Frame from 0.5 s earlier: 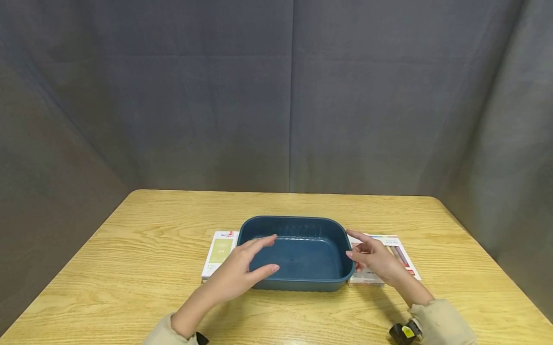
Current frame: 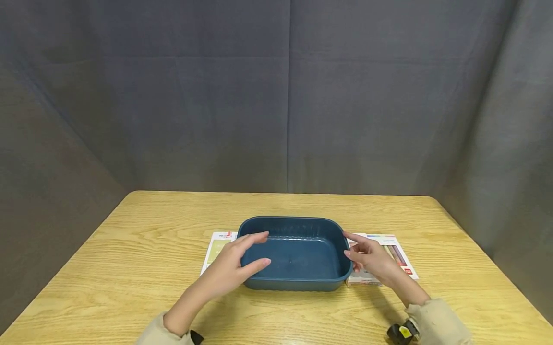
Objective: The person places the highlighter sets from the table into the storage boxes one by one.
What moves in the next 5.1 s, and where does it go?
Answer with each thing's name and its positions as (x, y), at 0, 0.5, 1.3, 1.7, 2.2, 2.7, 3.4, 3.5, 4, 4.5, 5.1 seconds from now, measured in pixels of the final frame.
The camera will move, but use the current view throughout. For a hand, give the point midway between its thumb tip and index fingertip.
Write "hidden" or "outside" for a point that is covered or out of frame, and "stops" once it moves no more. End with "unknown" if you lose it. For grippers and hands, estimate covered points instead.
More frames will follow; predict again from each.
left hand: (272, 242) (265, 241) (253, 243) (247, 242) (240, 244) (238, 243) (230, 240) (228, 240) (223, 241) (220, 243) (215, 249)

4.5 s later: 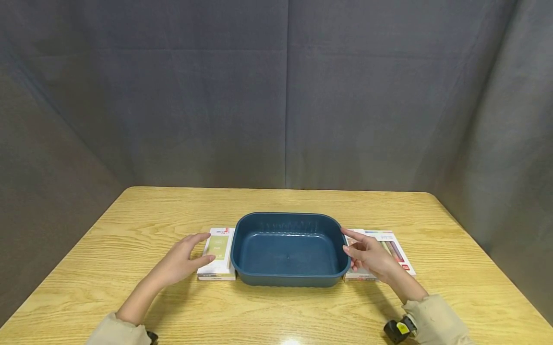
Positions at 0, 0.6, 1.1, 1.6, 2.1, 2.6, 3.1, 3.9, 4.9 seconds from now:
left hand: (217, 240) (212, 245) (212, 249) (213, 250) (221, 255) (215, 249) (216, 247) (213, 244) (216, 235)

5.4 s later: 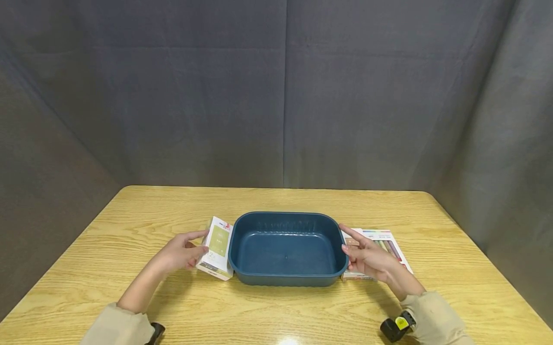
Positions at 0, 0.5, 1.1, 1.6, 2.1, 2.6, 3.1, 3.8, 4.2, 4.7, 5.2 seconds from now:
white highlighter box with yellow-green label: (218, 246) (218, 246) (215, 241) (212, 228) (210, 223) (215, 220) (223, 218) (231, 219) (236, 219) (243, 222) (249, 226)
left hand: (214, 235) (213, 237) (210, 231) (206, 221) (203, 216) (208, 213) (215, 212) (221, 214) (226, 214) (234, 217) (241, 219)

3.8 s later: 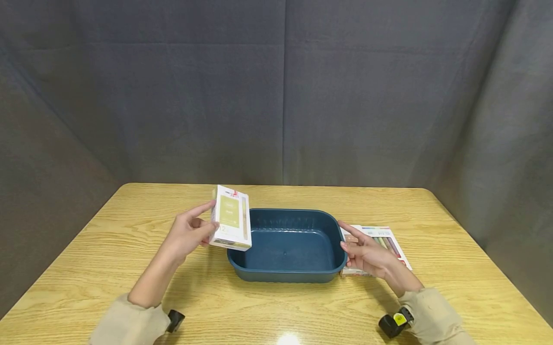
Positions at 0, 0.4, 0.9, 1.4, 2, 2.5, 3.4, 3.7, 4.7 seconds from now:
white highlighter box with yellow-green label: (231, 217) (236, 216) (243, 219) (249, 223) (250, 227) (253, 229) (255, 235) (255, 237) (255, 240)
left hand: (220, 212) (226, 211) (233, 214) (240, 216) (244, 219) (248, 220) (251, 225) stops

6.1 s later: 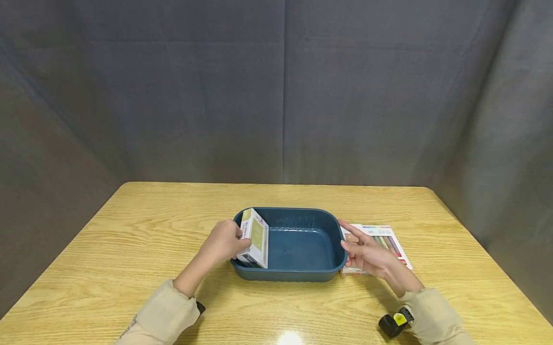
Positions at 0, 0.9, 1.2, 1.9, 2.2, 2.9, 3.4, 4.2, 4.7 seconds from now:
left hand: (245, 242) (244, 240) (249, 234) (244, 231) (243, 233) (242, 232) stops

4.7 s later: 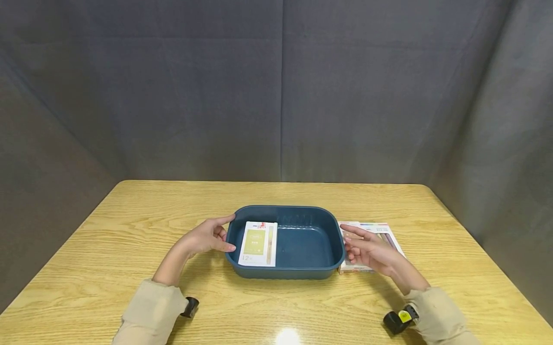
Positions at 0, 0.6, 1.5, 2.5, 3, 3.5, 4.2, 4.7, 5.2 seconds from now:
right hand: (339, 230) (349, 230) (367, 233) (388, 233) stops

